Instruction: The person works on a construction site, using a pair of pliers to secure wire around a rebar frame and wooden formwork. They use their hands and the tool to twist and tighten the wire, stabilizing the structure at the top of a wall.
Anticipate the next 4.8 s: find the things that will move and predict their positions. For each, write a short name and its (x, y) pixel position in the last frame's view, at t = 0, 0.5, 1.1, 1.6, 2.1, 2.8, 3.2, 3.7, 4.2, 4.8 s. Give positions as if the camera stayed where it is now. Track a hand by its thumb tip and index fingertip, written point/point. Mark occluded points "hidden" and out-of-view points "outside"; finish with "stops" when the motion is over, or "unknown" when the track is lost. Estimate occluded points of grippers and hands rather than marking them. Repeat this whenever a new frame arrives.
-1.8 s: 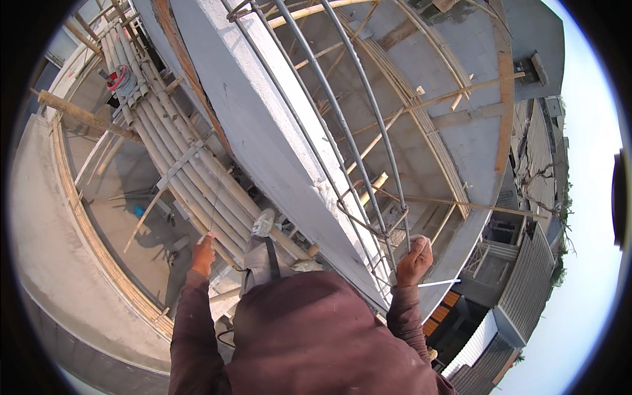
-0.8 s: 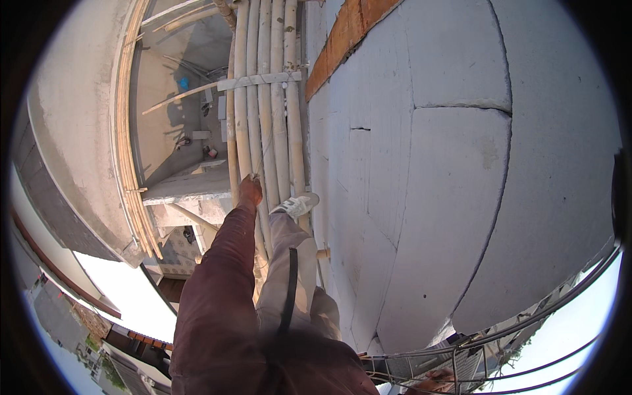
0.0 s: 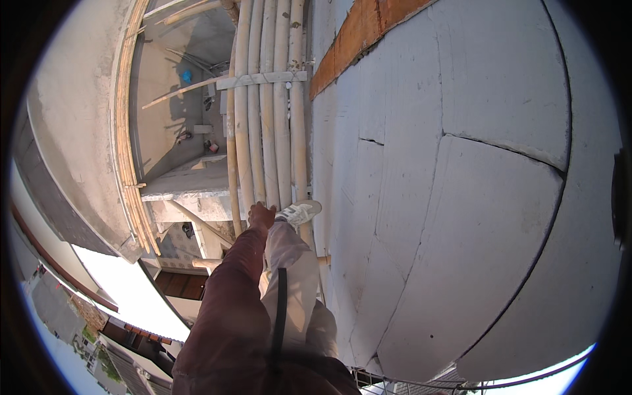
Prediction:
thin metal tie wire: hidden hidden hidden outside (407, 389) (387, 392) (370, 387) outside outside outside
left hand: (275, 207)/(261, 204) (306, 201)/(305, 200) outside/(453, 390) outside (501, 350)/(506, 348) outside/(474, 388) outside/(424, 394) (467, 385)/(472, 372) outside outside
right hand: (449, 384)/(435, 381) (440, 364)/(429, 357) outside outside outside (336, 383)/(335, 379) (327, 373)/(328, 372) outside outside outside

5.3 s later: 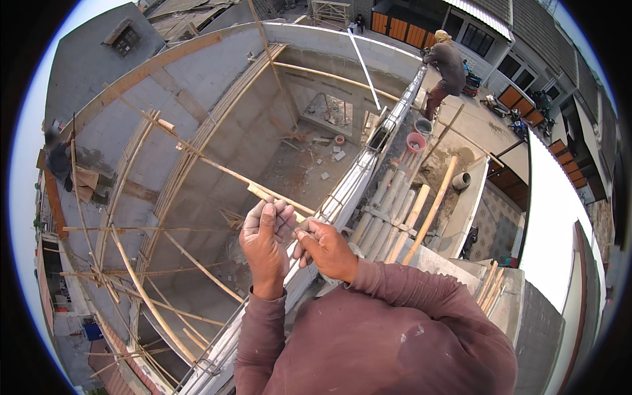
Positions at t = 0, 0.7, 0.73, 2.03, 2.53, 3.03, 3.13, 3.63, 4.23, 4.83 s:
thin metal tie wire: (286, 222) (226, 279) (228, 278) (345, 196) (427, 203) (423, 208) (424, 208) (421, 215) (429, 221) (416, 237)
left hand: (267, 207)/(270, 198) (144, 244)/(145, 232) (146, 244)/(147, 231) (314, 174)/(316, 173) (358, 195)/(341, 165) (347, 193)/(333, 174) (348, 194)/(334, 177) (348, 194)/(336, 178) (369, 171)/(350, 147) (372, 163)/(359, 148)
right hand: (300, 234)/(297, 240) (300, 293)/(300, 302) (300, 295)/(300, 302) (374, 211)/(364, 215) (431, 206)/(423, 208) (429, 211)/(422, 213) (429, 212)/(422, 214) (427, 218)/(420, 220) (433, 224)/(426, 226) (423, 240)/(417, 243)

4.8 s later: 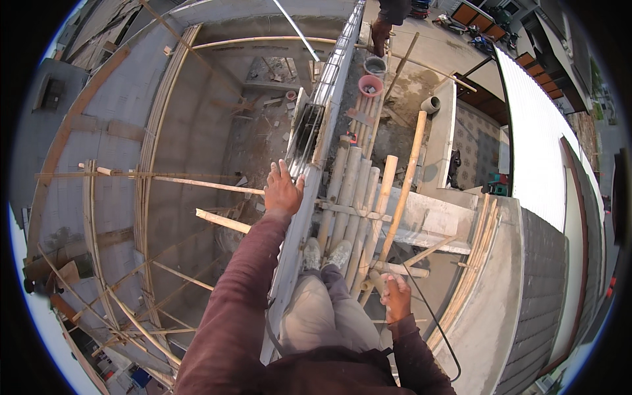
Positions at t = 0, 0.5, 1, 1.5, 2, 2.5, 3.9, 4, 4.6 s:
thin metal tie wire: (380, 272) (376, 264) (381, 257) (382, 260) (369, 191) (355, 175) (320, 174) (321, 175) (332, 185)
left hand: (301, 178)/(279, 161) (305, 179)/(281, 161) (305, 177)/(279, 160) (303, 177)/(278, 161) (306, 178)/(281, 162) (309, 178)/(282, 161) (299, 162)/(299, 165) (300, 162)/(302, 166) (294, 164)/(300, 166)
right hand: (390, 277)/(382, 278) (387, 267)/(380, 267) (392, 266)/(385, 261) (389, 265)/(383, 262) (375, 198)/(369, 194) (361, 181)/(356, 175) (341, 199)/(335, 194) (342, 195)/(336, 188) (352, 210)/(346, 205)

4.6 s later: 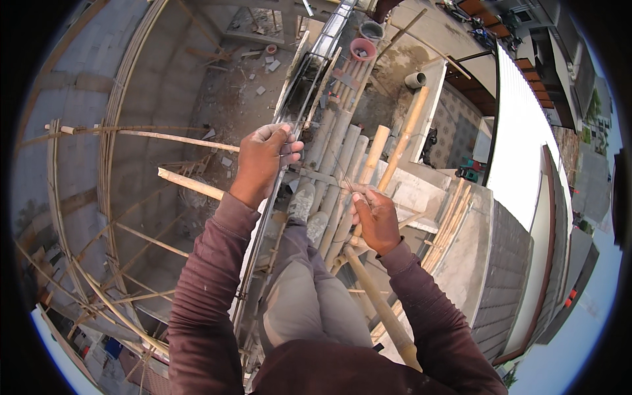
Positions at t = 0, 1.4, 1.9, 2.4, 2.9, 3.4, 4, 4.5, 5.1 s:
thin metal tie wire: (334, 160) (362, 115) (362, 114) (357, 118) (355, 104) (347, 101) (332, 86) (364, 124) (344, 161)
left hand: (288, 126)/(293, 129) (304, 109)/(300, 98) (286, 97)/(269, 91) (287, 99)/(278, 104) (289, 100)/(281, 104) (288, 100)/(280, 105) (287, 99)/(280, 105) (292, 99)/(282, 104) (297, 139)/(300, 159)
right hand: (355, 195)/(347, 186) (361, 131)/(356, 127) (361, 131)/(356, 126) (356, 130)/(350, 128) (355, 115)/(350, 113) (348, 111)/(342, 109) (333, 94)/(327, 96) (364, 126)/(357, 124) (375, 173)/(371, 170)

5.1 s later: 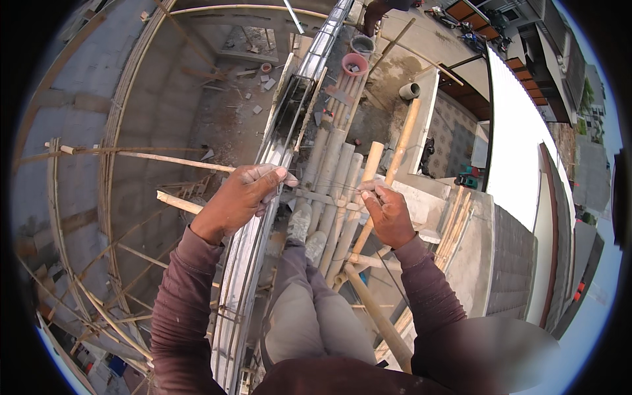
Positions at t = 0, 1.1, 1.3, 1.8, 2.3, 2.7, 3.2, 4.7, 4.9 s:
thin metal tie wire: (331, 185) (303, 134) (309, 119) (315, 116) (309, 85) (310, 110) (307, 106) (355, 237) (361, 290)
left hand: (281, 167)/(287, 185) (263, 131)/(260, 135) (274, 131)/(269, 131) (287, 120)/(280, 127) (258, 121)/(253, 123) (272, 142)/(264, 141) (272, 145)/(267, 149) (269, 278)/(259, 269) (247, 273)/(241, 273)
right hand: (364, 194)/(360, 191) (339, 148)/(330, 147) (344, 123)/(339, 121) (332, 117)/(327, 119) (332, 82)/(332, 83) (317, 102)/(315, 107) (318, 100)/(316, 103) (368, 243)/(373, 240) (382, 295)/(370, 292)

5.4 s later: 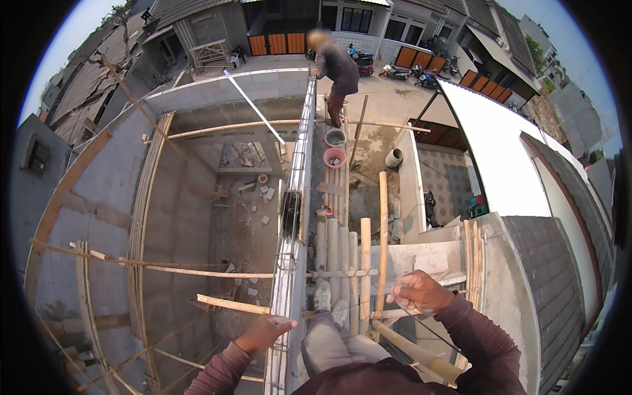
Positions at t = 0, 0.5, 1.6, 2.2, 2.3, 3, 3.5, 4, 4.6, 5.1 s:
thin metal tie wire: (393, 286) (421, 268) (420, 281) (357, 301) (355, 294) (308, 237) (308, 237) (312, 223) (311, 219) (308, 216)
left hand: (293, 325)/(294, 327) (300, 337)/(295, 335) (285, 318)/(281, 314) (298, 269)/(290, 263) (295, 266)/(285, 261) (296, 273)/(274, 263) (295, 273)/(275, 264) (299, 258)/(289, 252) (302, 221)/(299, 221) (301, 220)/(294, 223)
right hand: (392, 298)/(389, 308) (421, 276)/(416, 286) (420, 293)/(423, 291) (365, 310)/(362, 309) (363, 302)/(360, 302) (313, 233)/(314, 235) (316, 231)/(317, 235) (320, 223)/(322, 221) (321, 218)/(318, 216) (317, 217)/(315, 214)

